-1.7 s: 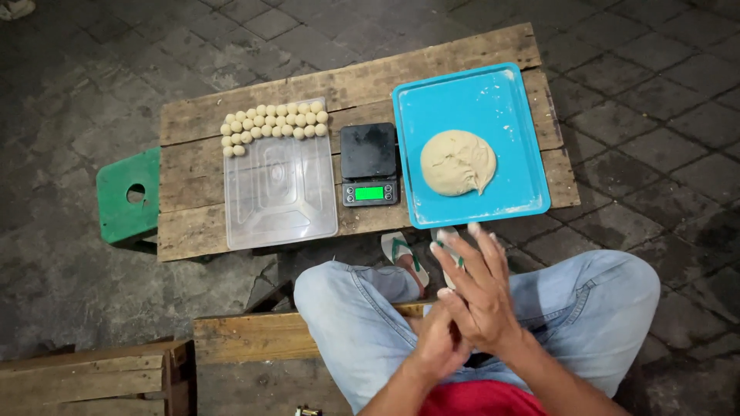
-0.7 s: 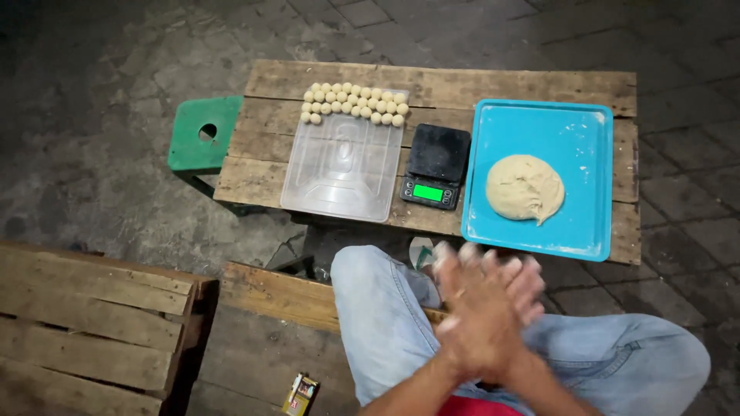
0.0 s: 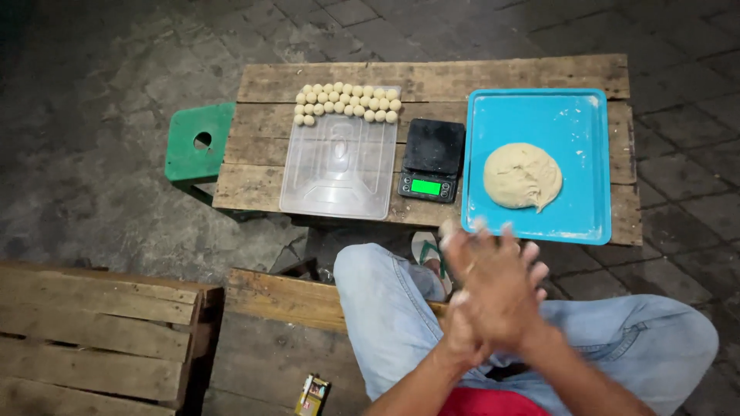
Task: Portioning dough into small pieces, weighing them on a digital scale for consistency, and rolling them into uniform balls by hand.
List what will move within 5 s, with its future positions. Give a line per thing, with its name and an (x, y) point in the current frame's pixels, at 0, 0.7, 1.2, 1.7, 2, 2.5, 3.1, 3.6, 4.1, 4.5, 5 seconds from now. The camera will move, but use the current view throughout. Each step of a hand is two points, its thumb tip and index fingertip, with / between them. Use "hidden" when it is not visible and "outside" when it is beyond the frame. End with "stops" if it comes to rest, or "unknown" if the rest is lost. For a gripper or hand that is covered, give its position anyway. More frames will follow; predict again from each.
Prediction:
small dough ball: hidden hidden hidden hidden hidden (486, 269) (322, 119) stops
left hand: (481, 283)/(498, 236) (439, 255)/(479, 249) (431, 234)/(460, 211) (475, 263)/(503, 236) (444, 234)/(471, 209) (484, 252)/(492, 251) (327, 125)/(317, 111) (323, 120)/(317, 115) (371, 205)/(365, 190) (421, 183)/(394, 163) (467, 154)/(410, 133)
right hand: (457, 297)/(447, 240) (457, 274)/(451, 233) (437, 307)/(432, 261) (461, 268)/(459, 223) (446, 289)/(438, 244) (527, 245)/(529, 210) (521, 252)/(517, 241) (529, 250)/(525, 243) (522, 246)/(525, 231) (526, 239)/(528, 229) (528, 244)/(531, 234)

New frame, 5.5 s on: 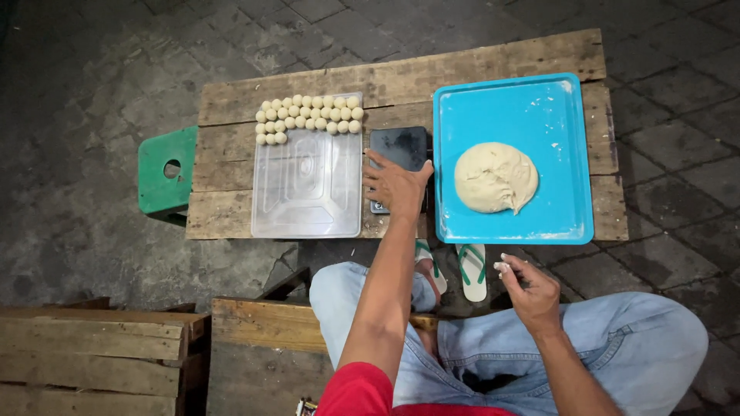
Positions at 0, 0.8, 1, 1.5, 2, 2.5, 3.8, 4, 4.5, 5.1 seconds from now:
small dough portion: hidden hidden hidden hidden hidden hidden (516, 226) (503, 239) (487, 259) (422, 187)
left hand: (431, 161)/(367, 153) (465, 250)/(460, 247) (461, 249)/(455, 246) (485, 250)/(492, 246) (496, 254)/(501, 244) (499, 243)/(501, 240) (499, 248)/(500, 245) (490, 255)/(489, 248) (484, 266)/(484, 254) (425, 190)/(419, 186)
right hand: (503, 266)/(503, 257) (573, 219)/(588, 209) (567, 223)/(582, 214) (499, 222)/(531, 194) (452, 198)/(463, 157) (515, 205)/(533, 185) (501, 244)/(515, 230) (503, 250)/(505, 240) (519, 268)/(503, 271) (533, 266)/(526, 266)

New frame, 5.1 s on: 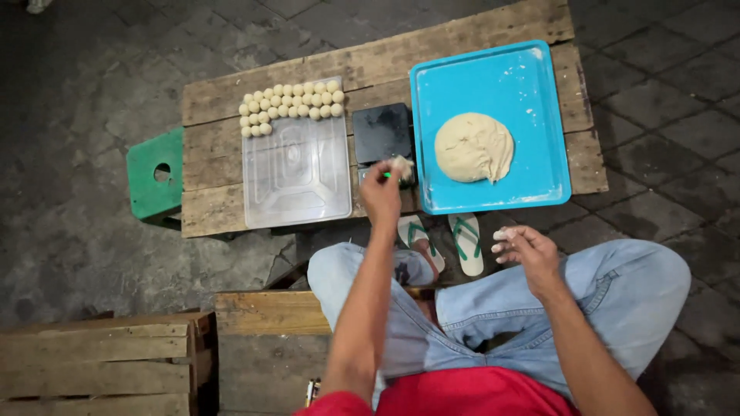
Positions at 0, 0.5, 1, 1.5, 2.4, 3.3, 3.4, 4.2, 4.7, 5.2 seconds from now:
small dough portion: (400, 168) (377, 140) stops
tiny pinch of dough: hidden hidden hidden hidden (494, 177) (437, 227) (437, 233) hidden hidden hidden
left hand: (401, 168)/(396, 165) (368, 146)/(363, 140) (461, 268)/(464, 266) (442, 244)/(447, 242) (444, 245)/(449, 241) (439, 231)/(437, 226) (434, 231)/(436, 225) (372, 131)/(367, 127) (425, 228)/(423, 226) (450, 261)/(452, 252)
right hand: (509, 232)/(503, 233) (500, 238)/(495, 239) (484, 236)/(490, 231) (484, 186)/(508, 179) (495, 185)/(501, 175) (450, 232)/(449, 222) (448, 235)/(449, 225) (492, 237)/(489, 224) stops

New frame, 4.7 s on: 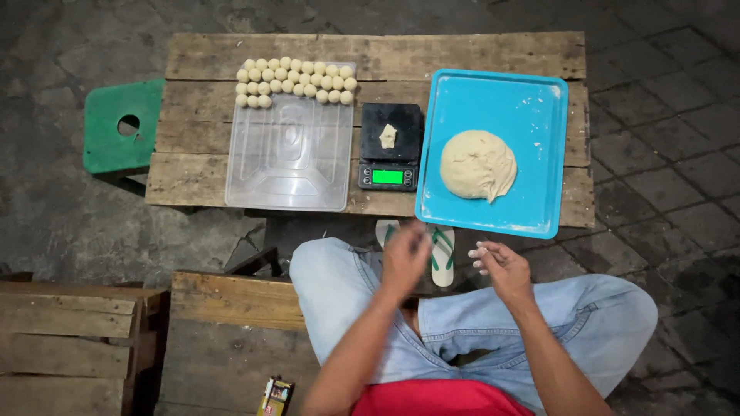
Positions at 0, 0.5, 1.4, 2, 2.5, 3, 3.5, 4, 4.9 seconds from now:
tiny pinch of dough: hidden hidden (490, 199) (463, 218) (448, 229) (379, 140) hidden hidden hidden
left hand: (430, 238)/(426, 236) (435, 271)/(436, 263) (434, 273)/(435, 268) (452, 240)/(440, 226) (448, 231)/(444, 226) (384, 143)/(381, 140) (401, 188)/(389, 176) (445, 281)/(443, 279) outside
right hand: (481, 252)/(479, 245) (481, 250)/(481, 245) (488, 201)/(498, 199) (486, 213)/(469, 217) (482, 221)/(459, 229) (516, 236)/(494, 242) (509, 236)/(493, 243) (480, 241)/(473, 250) (523, 148)/(463, 162)

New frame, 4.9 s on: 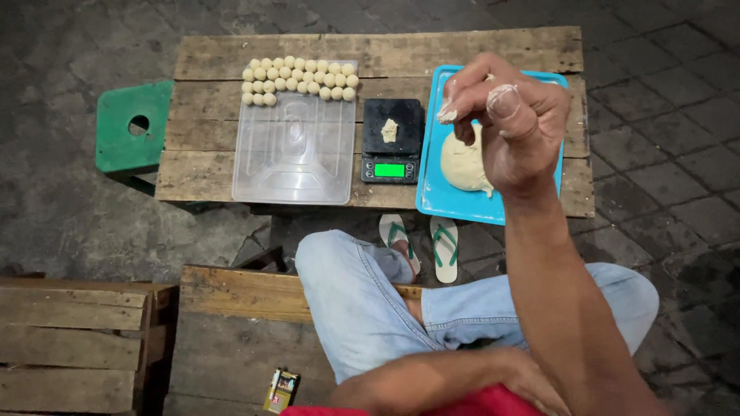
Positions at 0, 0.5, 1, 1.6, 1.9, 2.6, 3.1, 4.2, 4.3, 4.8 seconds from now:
small dough portion: (390, 131) (390, 131) (386, 123) (431, 192) (453, 237) (446, 254) (447, 252) (439, 259) hidden hidden
left hand: (562, 413)/(573, 412) (444, 212)/(438, 208) (391, 130)/(379, 124) (424, 190)/(421, 187) (450, 252)/(443, 232) (440, 248)/(440, 251) (445, 254)/(447, 254) (424, 259)/(447, 241) (444, 277)/(461, 248) (410, 240)/(433, 232)
right hand: (499, 92)/(452, 116) (550, 148)/(516, 159) (496, 235)/(473, 248) (467, 220)/(474, 201) (461, 243)/(463, 232) (450, 260)/(454, 261) (447, 260)/(452, 243) (456, 273)/(453, 254) (455, 268)/(450, 249) (421, 293)/(415, 269)

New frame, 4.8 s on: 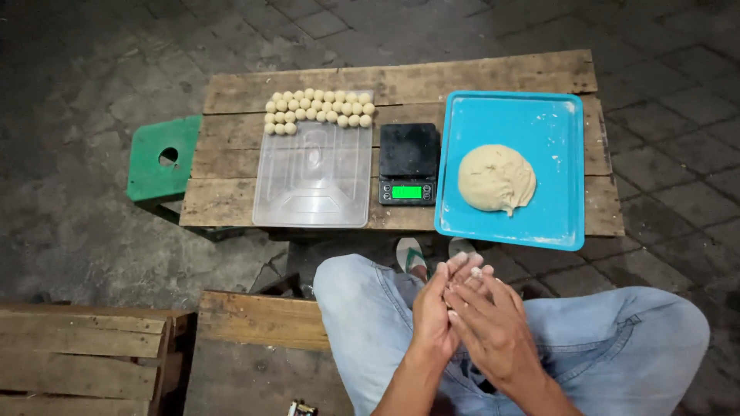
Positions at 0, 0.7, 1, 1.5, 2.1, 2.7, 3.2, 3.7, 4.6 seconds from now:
small dough portion: hidden hidden hidden hidden hidden (349, 181) (304, 122) stops
left hand: (440, 267)/(464, 258) (417, 292)/(457, 297) (436, 291)/(473, 286) (392, 262)/(421, 233) (425, 267)/(450, 253) (361, 186)/(357, 182) (310, 135)/(298, 111) (305, 136)/(295, 139) (362, 157)/(358, 164)
right hand: (454, 323)/(447, 296) (434, 305)/(424, 249) (451, 298)/(449, 240) (407, 345)/(391, 291) (428, 294)/(421, 240) (524, 248)/(517, 248) (515, 241)/(508, 241) (514, 241)/(508, 239) (509, 233)/(513, 229)

